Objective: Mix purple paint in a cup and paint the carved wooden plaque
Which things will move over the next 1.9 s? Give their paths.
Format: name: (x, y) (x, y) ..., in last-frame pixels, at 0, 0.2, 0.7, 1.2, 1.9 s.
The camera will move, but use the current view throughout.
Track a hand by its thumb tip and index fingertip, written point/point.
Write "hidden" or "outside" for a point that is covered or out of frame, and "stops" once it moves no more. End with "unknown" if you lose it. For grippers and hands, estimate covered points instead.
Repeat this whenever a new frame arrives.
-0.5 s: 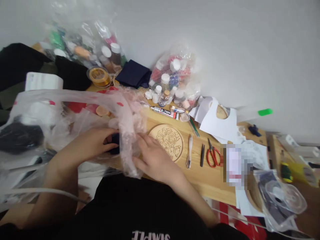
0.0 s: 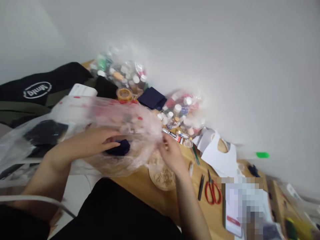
large translucent plastic bag with red print: (98, 130) (96, 135) (105, 138) (98, 136) (100, 136)
left hand: (121, 140)/(123, 137) (108, 128)/(113, 125) (104, 130)/(108, 116) (98, 131)/(98, 114) (87, 127)/(95, 123)
right hand: (159, 142)/(155, 135) (184, 135)/(188, 115) (147, 112)/(137, 102) (125, 127)/(118, 121) (106, 112)/(109, 106)

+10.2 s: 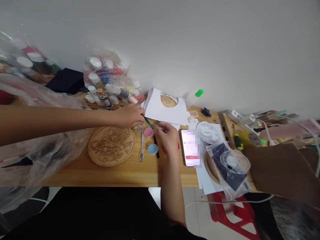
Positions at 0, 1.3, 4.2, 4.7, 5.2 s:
small clear cup of whitish paint: (159, 128) hidden (160, 136) (152, 135) (140, 134)
left hand: (140, 121)/(139, 124) outside/(21, 148) unknown
right hand: (157, 128)/(157, 124) (119, 114)/(124, 114) (157, 137)/(160, 130) (133, 128)/(138, 120) (122, 130)/(124, 117)

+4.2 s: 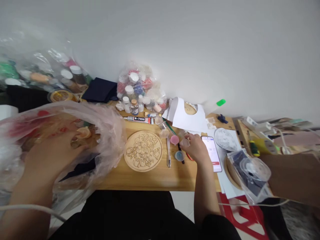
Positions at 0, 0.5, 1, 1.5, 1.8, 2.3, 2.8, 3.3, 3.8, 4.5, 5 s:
large translucent plastic bag with red print: (65, 143) (65, 143) (65, 143) (65, 143) (65, 143) (65, 143) (52, 159) (64, 151) (53, 144) hidden hidden
small cup of orange paint: hidden hidden (73, 132) (113, 152) (151, 124) (153, 126) (150, 130) stops
right hand: (183, 145)/(184, 137) (161, 136)/(164, 127) (158, 139)/(159, 127) (110, 160)/(103, 143) (148, 129)/(146, 116) (149, 128)/(150, 120) (81, 139)/(86, 132) (104, 118)/(103, 118) (102, 113)/(97, 105) (92, 118)/(92, 115) unknown

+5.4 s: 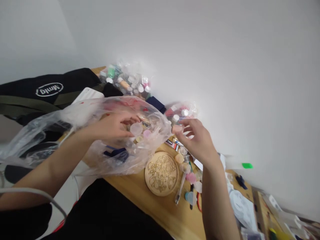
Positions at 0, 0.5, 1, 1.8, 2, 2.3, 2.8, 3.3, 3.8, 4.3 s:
large translucent plastic bag with red print: (107, 133) (107, 133) (107, 133) (107, 133) (107, 133) (104, 131) (102, 127) (103, 132) (103, 133) (107, 136)
small translucent lidded cup: (137, 129) (141, 134) (155, 144) (160, 150) (157, 147) hidden hidden hidden hidden hidden
small cup of yellow paint: (131, 135) (131, 135) (131, 135) (131, 135) (131, 135) (131, 135) (131, 135) (131, 135) (131, 135) (138, 139)
left hand: (136, 133)/(141, 122) (140, 137)/(146, 126) (154, 150)/(158, 136) (141, 145)/(138, 148) (140, 146)/(137, 142) (131, 177)/(144, 158) (136, 168)/(143, 155) (126, 150)/(128, 143) stops
right hand: (176, 133)/(175, 126) (164, 148)/(164, 144) (164, 160)/(160, 135) (162, 153)/(161, 146) (161, 149)/(160, 144) (147, 146)/(141, 147) (140, 139)/(137, 132) (140, 141)/(133, 134) (138, 143)/(128, 140) (138, 145)/(133, 131)

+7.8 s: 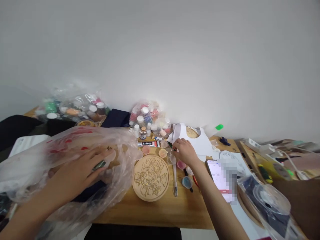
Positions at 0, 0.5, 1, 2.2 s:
small clear cup of grayish paint: (170, 149) (170, 149) (172, 151) (181, 154)
small cup of dark green paint: (99, 165) (98, 164) (97, 166) (162, 176)
left hand: (104, 165)/(112, 152) (104, 164)/(111, 151) (104, 171)/(113, 152) (166, 183)/(177, 167)
right hand: (174, 150)/(172, 149) (169, 152)/(168, 148) (170, 150)/(171, 151) (204, 208)/(201, 207)

